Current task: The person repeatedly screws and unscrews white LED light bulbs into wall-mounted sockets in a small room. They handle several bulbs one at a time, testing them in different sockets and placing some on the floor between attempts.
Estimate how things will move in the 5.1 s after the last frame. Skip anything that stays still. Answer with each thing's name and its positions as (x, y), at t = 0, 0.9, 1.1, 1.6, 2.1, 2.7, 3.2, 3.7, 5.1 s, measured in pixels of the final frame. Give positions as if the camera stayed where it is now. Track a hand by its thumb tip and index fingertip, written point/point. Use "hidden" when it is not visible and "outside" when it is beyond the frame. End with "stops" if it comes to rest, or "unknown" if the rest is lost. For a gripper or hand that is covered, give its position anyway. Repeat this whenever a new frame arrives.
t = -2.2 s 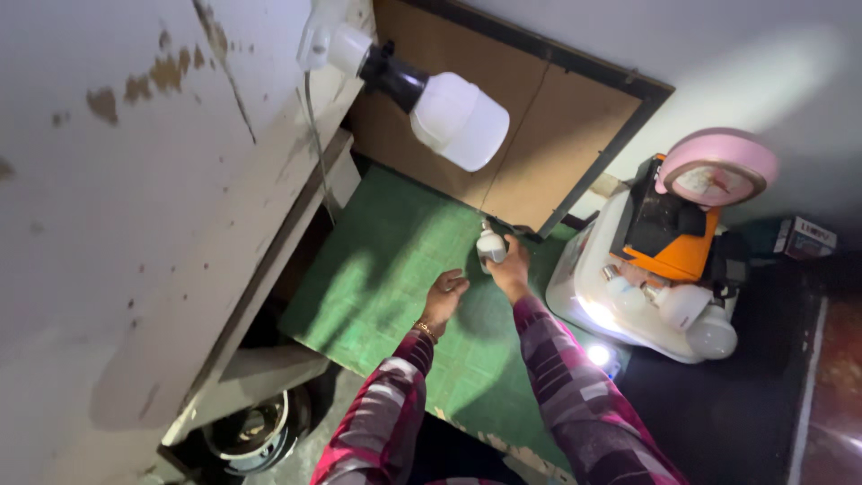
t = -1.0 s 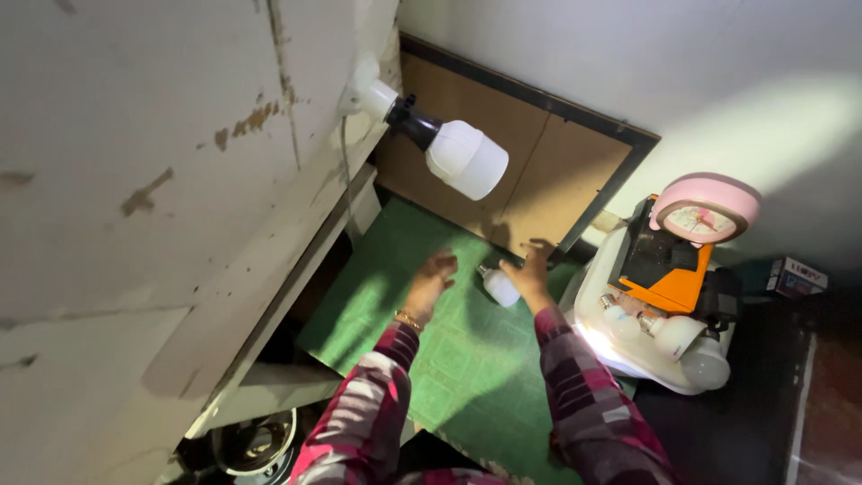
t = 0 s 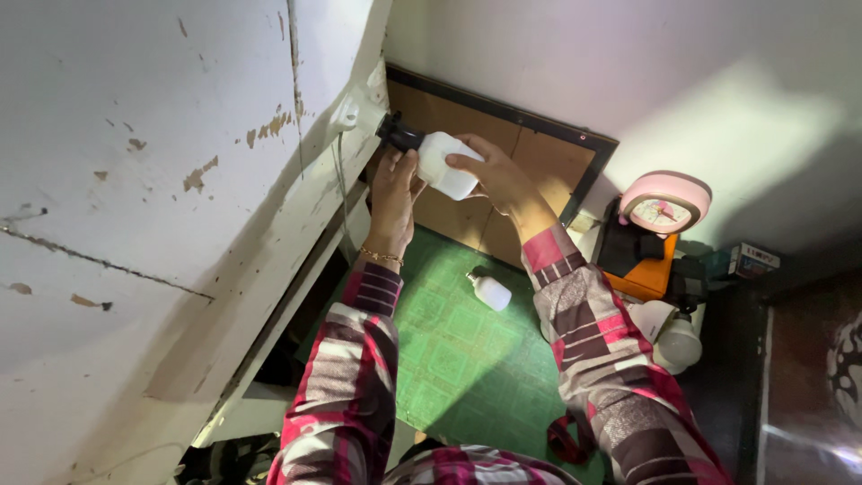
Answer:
white LED bulb: (448, 164) (448, 163) (447, 165) (446, 166) (445, 166) (446, 167) (449, 167) (462, 209) (456, 334)
left hand: (411, 154)/(411, 141) (435, 163)/(423, 152) (435, 165)/(424, 154) (437, 168)/(426, 155) (436, 169)/(424, 156) (435, 167)/(425, 152) (441, 169)/(428, 151) (457, 214)/(444, 193) (460, 330)/(456, 324)
right hand: (450, 158)/(445, 144) (445, 176)/(459, 132) (477, 153)/(463, 154) (470, 164)/(465, 147) (455, 184)/(463, 145) (462, 180)/(467, 149) (454, 198)/(468, 150) (477, 219)/(476, 196) (460, 345)/(468, 327)

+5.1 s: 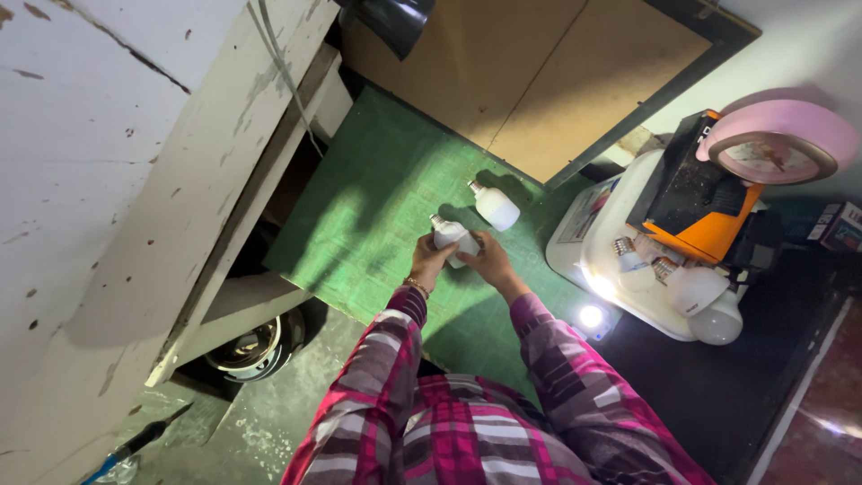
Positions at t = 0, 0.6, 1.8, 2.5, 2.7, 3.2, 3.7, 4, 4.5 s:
white LED bulb: (496, 207) (498, 209) (507, 182) (512, 152) (497, 159) (483, 111) (483, 97) (479, 111) (481, 100)
left hand: (460, 241)/(456, 230) (445, 224)/(421, 211) (465, 186)/(470, 180) (451, 122)/(466, 87) (442, 116)/(458, 79) (439, 100)/(451, 65) (455, 89)/(445, 46) stops
right hand: (458, 255)/(470, 232) (488, 234)/(501, 218) (496, 204)/(518, 171) (482, 145)/(549, 70) (475, 143)/(542, 60) (476, 132)/(556, 28) (519, 91)/(541, 43) (489, 123)/(543, 31) (567, 56)/(516, 38)

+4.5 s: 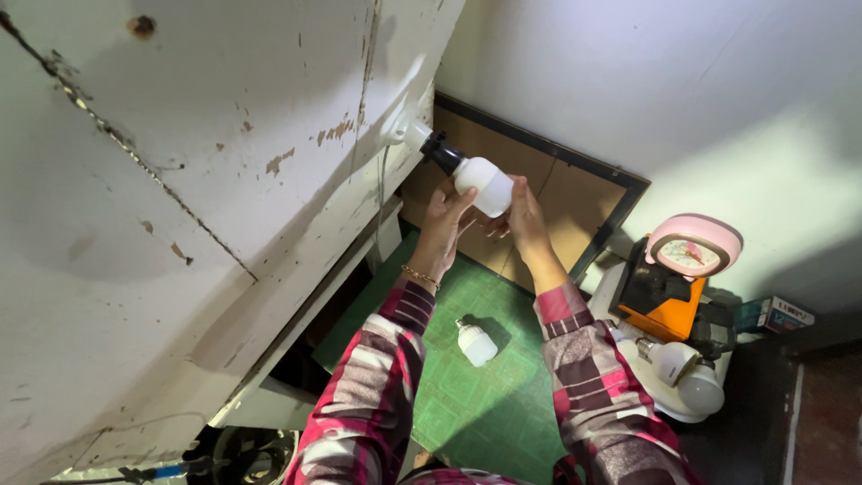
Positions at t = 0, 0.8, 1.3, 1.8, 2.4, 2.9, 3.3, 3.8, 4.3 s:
left hand: (471, 191)/(463, 179) (477, 191)/(465, 176) (479, 191)/(464, 176) (478, 188)/(464, 174) (473, 187)/(462, 174) (470, 182)/(460, 171) (471, 180)/(463, 170) (472, 177)/(465, 172) (450, 263)/(450, 262)
right hand: (520, 181)/(498, 178) (512, 188)/(503, 171) (520, 182)/(500, 176) (503, 187)/(500, 173) (476, 194)/(497, 159) (510, 170)/(506, 161) (478, 190)/(495, 160) (481, 187)/(494, 159) (503, 256)/(502, 245)

